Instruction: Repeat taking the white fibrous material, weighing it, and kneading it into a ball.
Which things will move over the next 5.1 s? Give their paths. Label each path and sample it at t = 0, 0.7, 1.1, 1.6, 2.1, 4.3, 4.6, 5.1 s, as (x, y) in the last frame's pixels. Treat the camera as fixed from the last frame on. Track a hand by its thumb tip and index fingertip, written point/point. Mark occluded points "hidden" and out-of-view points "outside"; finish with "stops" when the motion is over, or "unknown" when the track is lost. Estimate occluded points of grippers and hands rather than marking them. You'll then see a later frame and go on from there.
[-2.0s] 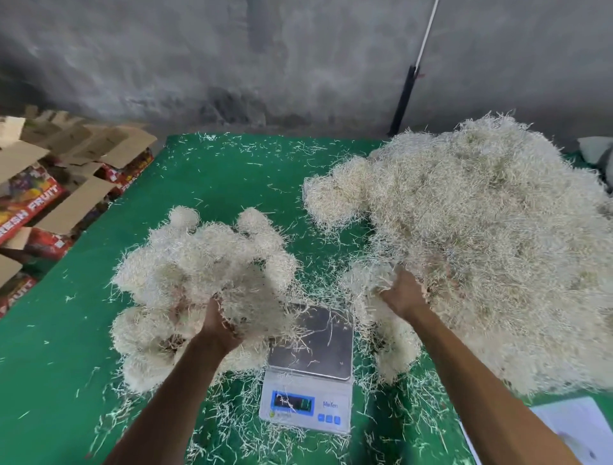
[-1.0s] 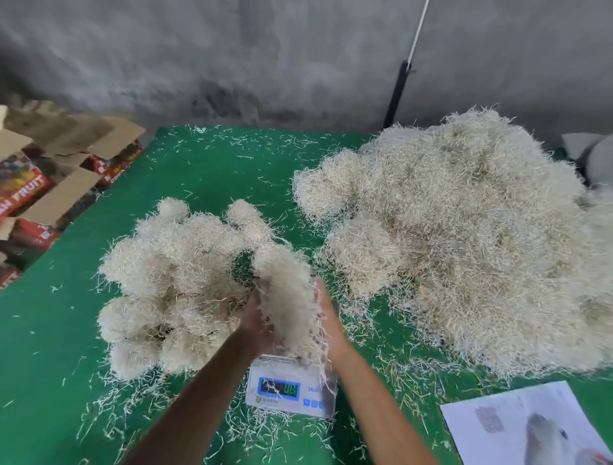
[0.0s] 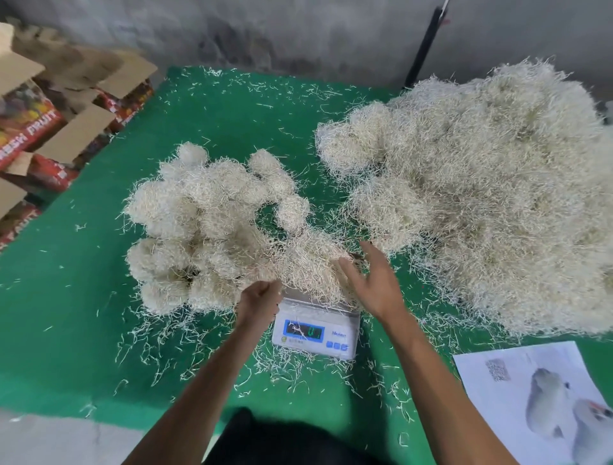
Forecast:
white fiber ball: (314, 267) (314, 267) (312, 265) (311, 256) (310, 247) (276, 265) (304, 262) (327, 277)
left hand: (276, 282)/(276, 299) (273, 281)/(277, 290) (287, 271)/(287, 280) (319, 218)/(289, 230) (321, 216)/(287, 233) (264, 240)/(270, 251) (293, 235)/(302, 251) (314, 237)/(339, 257)
right hand: (340, 259)/(360, 241) (333, 269)/(355, 254) (335, 237)/(343, 233) (322, 206)/(321, 223) (321, 206)/(322, 218) (405, 201)/(404, 206) (405, 210)/(413, 207) (321, 241)/(332, 241)

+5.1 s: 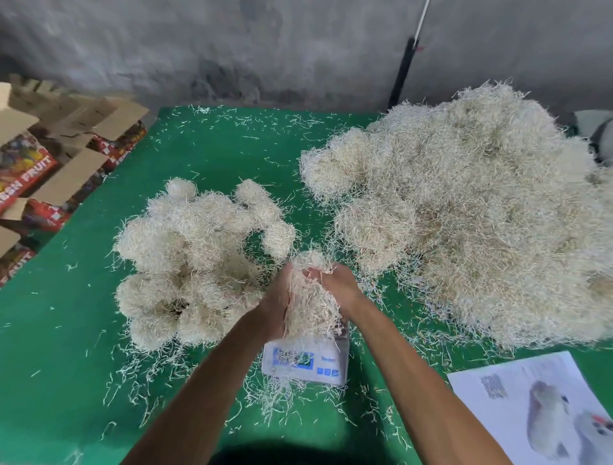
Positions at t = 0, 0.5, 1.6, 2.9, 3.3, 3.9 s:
white fiber ball: (310, 302) (287, 290) (314, 291) (304, 287) (267, 289) (259, 307)
left hand: (295, 263)/(321, 281) (294, 293)/(299, 288) (268, 288)/(272, 291) (266, 302)/(269, 304) (264, 282)/(275, 282) (248, 293)/(264, 288)
right hand: (302, 267)/(316, 265) (277, 289)/(285, 274) (345, 272)/(355, 265) (297, 309)/(317, 270) (255, 306)/(265, 271) (327, 232)/(323, 238)

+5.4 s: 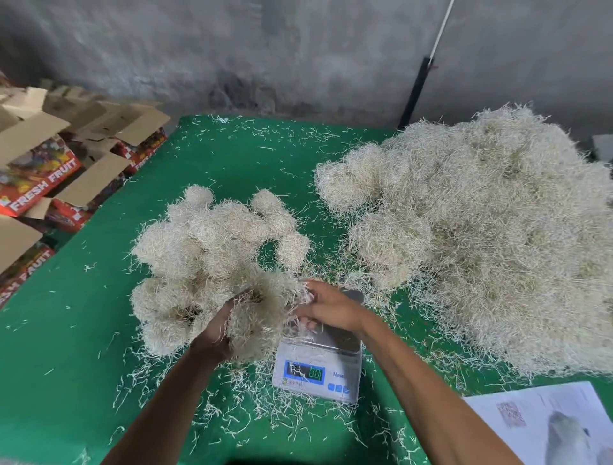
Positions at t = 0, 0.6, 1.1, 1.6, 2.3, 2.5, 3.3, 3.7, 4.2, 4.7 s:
white fiber ball: (261, 314) (283, 316) (299, 317) (319, 291) (311, 315) (311, 315) (289, 314) (284, 289) (262, 284) (273, 277)
right hand: (293, 312)/(289, 292) (387, 249)/(387, 254) (316, 278)/(311, 278) (316, 299)/(313, 271) (328, 300)/(332, 281) (329, 304)/(336, 282) (298, 331)/(293, 300) (264, 276)/(276, 261) (271, 289)/(265, 263) (250, 271)/(249, 251)

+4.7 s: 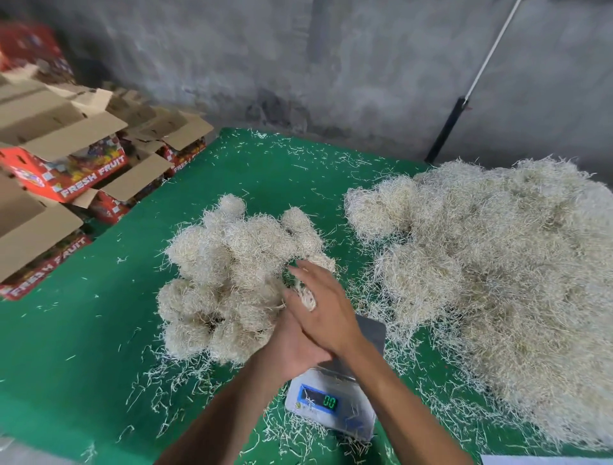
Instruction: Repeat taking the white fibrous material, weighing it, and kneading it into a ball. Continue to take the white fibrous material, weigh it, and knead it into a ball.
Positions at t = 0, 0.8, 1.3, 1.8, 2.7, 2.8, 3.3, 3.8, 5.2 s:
white fiber ball: (304, 297) (311, 293) (276, 326) (283, 251) (291, 271) stops
loose white fiber clump: (418, 280) (418, 280) (418, 280) (418, 280) (418, 280) (418, 280) (420, 274) (410, 264) (427, 285)
white fiber ball: hidden hidden hidden hidden hidden hidden (400, 254) (392, 252) (359, 235)
left hand: (304, 316)/(321, 303) (318, 292)/(316, 279) (284, 302)/(293, 294) (235, 285)/(262, 295) (382, 274)/(381, 275) (389, 274)/(380, 274) (396, 261)/(393, 268) (397, 241)/(390, 239) (345, 253)/(343, 230)
right hand: (288, 290)/(287, 270) (306, 279)/(305, 273) (263, 318)/(253, 294) (265, 253)/(286, 221) (394, 290)/(411, 273) (389, 302)/(406, 282) (419, 286)/(424, 282) (445, 255)/(447, 268) (459, 298)/(471, 306)

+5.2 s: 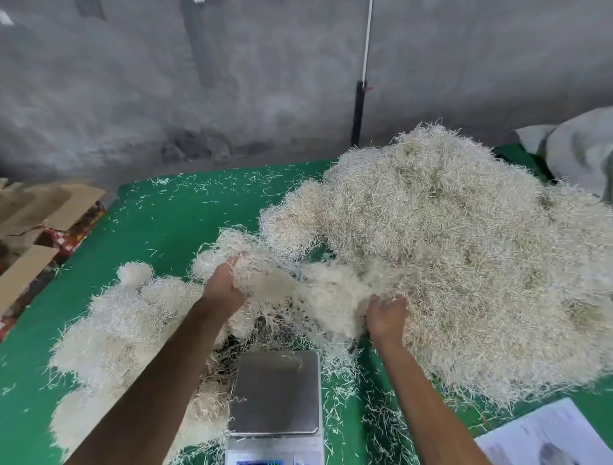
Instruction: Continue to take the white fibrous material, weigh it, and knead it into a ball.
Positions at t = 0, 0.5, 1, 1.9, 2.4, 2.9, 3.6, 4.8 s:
loose white fiber clump: (337, 297) (319, 313) (325, 328) (349, 322) (353, 335) (336, 356) (336, 356) (353, 337)
white fiber ball: (251, 271) (271, 250) (299, 295) (262, 307) (227, 292) (249, 297) (266, 372) (261, 380)
left hand: (239, 298)/(233, 271) (244, 272)/(242, 224) (301, 303)/(295, 303) (267, 278)/(277, 283) (216, 275)/(233, 280) (243, 321)/(246, 291) (209, 383)/(217, 373) (220, 433)/(221, 436)
right hand: (373, 297)/(390, 298) (309, 297)/(312, 282) (333, 286)/(326, 262) (371, 298)/(376, 296) (352, 302)/(362, 275) (254, 259)/(262, 259) (229, 385)/(263, 331) (337, 381)/(364, 350)

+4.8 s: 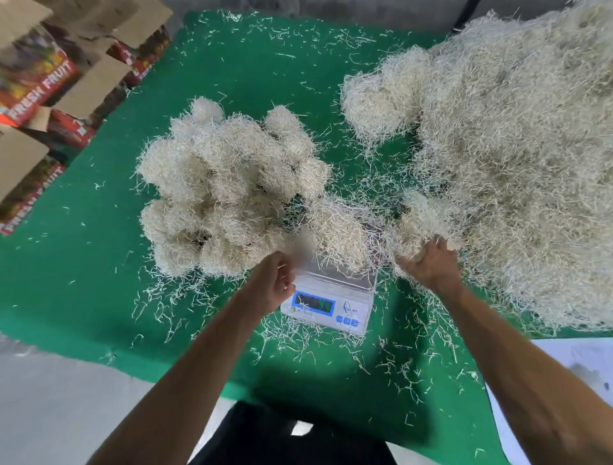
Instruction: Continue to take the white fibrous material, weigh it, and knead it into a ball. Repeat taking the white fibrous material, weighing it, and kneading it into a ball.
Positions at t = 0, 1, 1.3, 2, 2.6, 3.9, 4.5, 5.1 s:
white fiber ball: (337, 233) (321, 227) (280, 234) (228, 222) (230, 193) (188, 191) (247, 193) (213, 170)
left hand: (292, 263)/(294, 265) (286, 299)/(293, 299) (264, 254)/(297, 265) (219, 206)/(251, 211) (222, 186)/(254, 191) (167, 155)/(195, 166) (248, 205)/(249, 192) (203, 206)/(206, 188)
right hand: (396, 260)/(428, 244) (307, 244)/(326, 209) (269, 249)/(285, 221) (228, 234)/(228, 209) (223, 166)/(230, 172) (188, 207)/(189, 171) (262, 178)/(263, 194) (351, 169)/(343, 178)

